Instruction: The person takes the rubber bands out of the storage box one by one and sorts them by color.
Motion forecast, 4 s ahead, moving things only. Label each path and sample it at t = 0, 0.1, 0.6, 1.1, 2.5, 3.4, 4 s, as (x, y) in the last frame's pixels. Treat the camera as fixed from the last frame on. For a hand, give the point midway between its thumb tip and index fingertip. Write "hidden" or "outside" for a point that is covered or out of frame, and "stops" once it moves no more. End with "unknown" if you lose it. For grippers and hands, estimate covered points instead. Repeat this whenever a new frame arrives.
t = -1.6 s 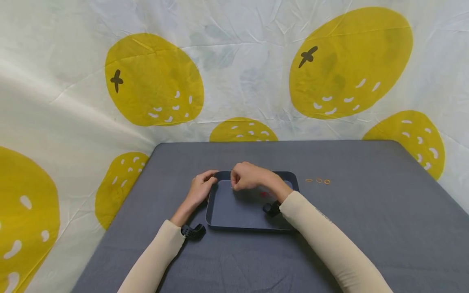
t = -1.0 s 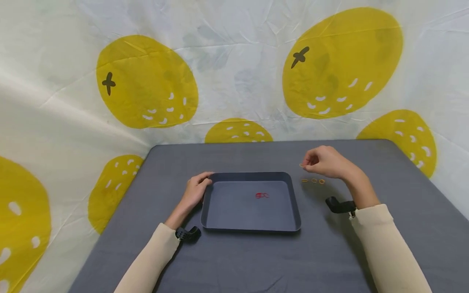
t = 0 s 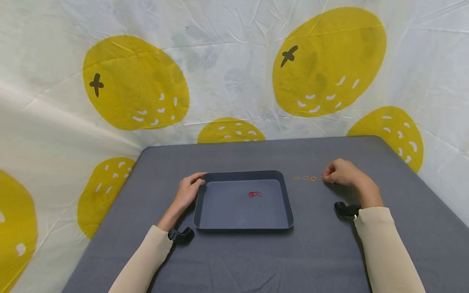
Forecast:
orange rubber band: (314, 178) (314, 178) (314, 178) (313, 179) (333, 179) stops
right hand: (331, 181) (331, 181) (324, 178) (318, 180) (338, 179) (325, 170) (280, 167)

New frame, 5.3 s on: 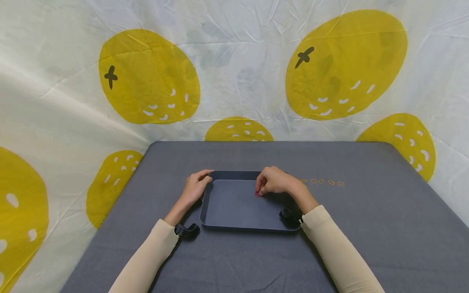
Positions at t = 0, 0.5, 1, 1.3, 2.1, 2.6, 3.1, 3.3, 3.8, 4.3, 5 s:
red rubber band: (257, 194) (259, 193) (259, 191) (261, 182) (293, 176) (312, 181) (306, 187) stops
right hand: (264, 194) (265, 194) (263, 190) (267, 183) (299, 177) (317, 182) (315, 189) (314, 188) (311, 186) (306, 183) (297, 178)

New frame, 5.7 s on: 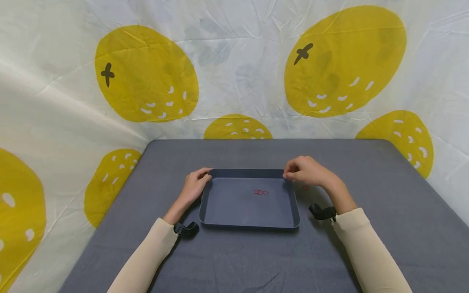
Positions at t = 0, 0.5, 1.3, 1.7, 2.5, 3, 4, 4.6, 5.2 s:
right hand: (290, 178) (288, 178) (276, 187) stops

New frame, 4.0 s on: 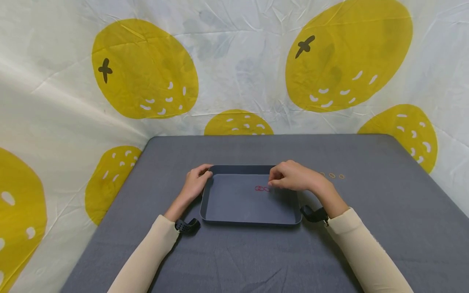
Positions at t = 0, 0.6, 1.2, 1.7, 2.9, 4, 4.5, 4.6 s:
red rubber band: (259, 188) (259, 188) (259, 188) (259, 188) (256, 187) (272, 171) (308, 170) (311, 171)
right hand: (276, 186) (276, 187) (276, 184) (274, 183) (261, 188) (277, 173) (313, 172) (316, 173)

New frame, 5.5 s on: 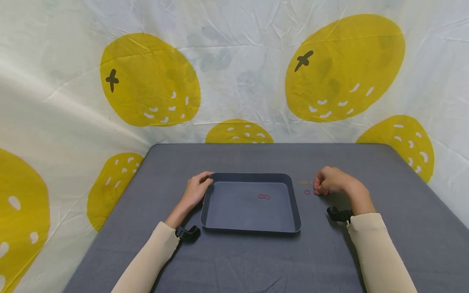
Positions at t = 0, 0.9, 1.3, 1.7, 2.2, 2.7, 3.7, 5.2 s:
right hand: (322, 193) (316, 184) (295, 181) (272, 188) (267, 194) stops

